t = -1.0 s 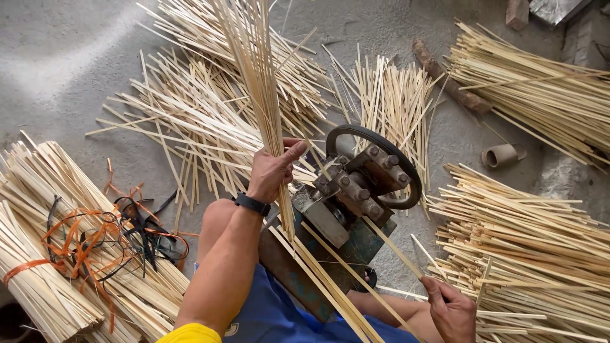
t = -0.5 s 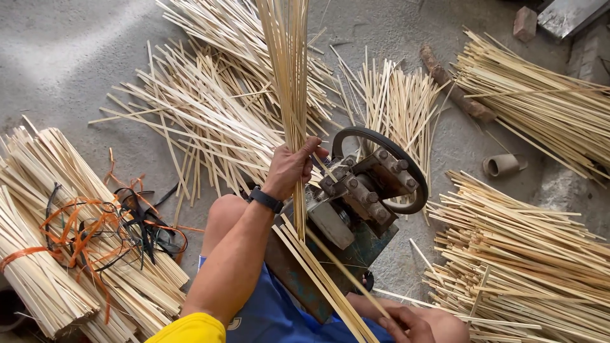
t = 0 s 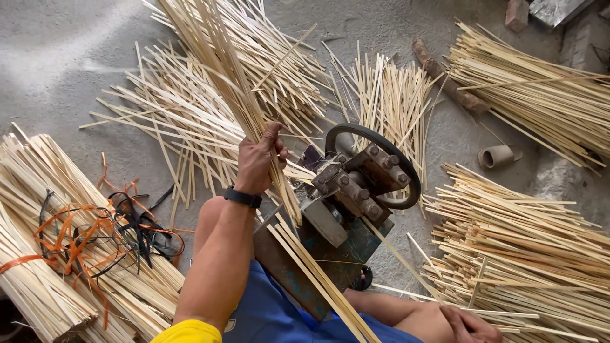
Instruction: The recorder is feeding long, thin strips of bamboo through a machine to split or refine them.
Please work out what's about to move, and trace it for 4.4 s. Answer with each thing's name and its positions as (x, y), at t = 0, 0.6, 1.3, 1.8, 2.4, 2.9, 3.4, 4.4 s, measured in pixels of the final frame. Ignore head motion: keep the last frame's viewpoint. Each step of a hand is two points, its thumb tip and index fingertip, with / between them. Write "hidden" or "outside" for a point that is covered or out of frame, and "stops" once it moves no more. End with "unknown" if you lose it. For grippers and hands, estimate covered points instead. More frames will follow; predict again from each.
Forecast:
bundle of thin bamboo strips: (244, 107) (276, 99) (242, 97) (252, 105) (278, 105) stops
single bamboo strip: (404, 261) (390, 236) hidden hidden hidden hidden hidden hidden
single bamboo strip: hidden (323, 276) (344, 276) (352, 261) (370, 230) (316, 140) hidden hidden
single bamboo strip: hidden hidden (324, 283) (324, 283) (324, 283) (359, 273) (401, 261) (382, 235)
left hand: (272, 124)/(283, 129) (300, 134)/(308, 142) (271, 121)/(282, 129) (284, 130)/(285, 133) (303, 136)/(307, 141) (304, 136)/(305, 136) (303, 138)/(303, 139) (301, 136)/(306, 147)
right hand: (441, 306)/(445, 299) (430, 288)/(431, 283) (393, 323)/(396, 322) unknown

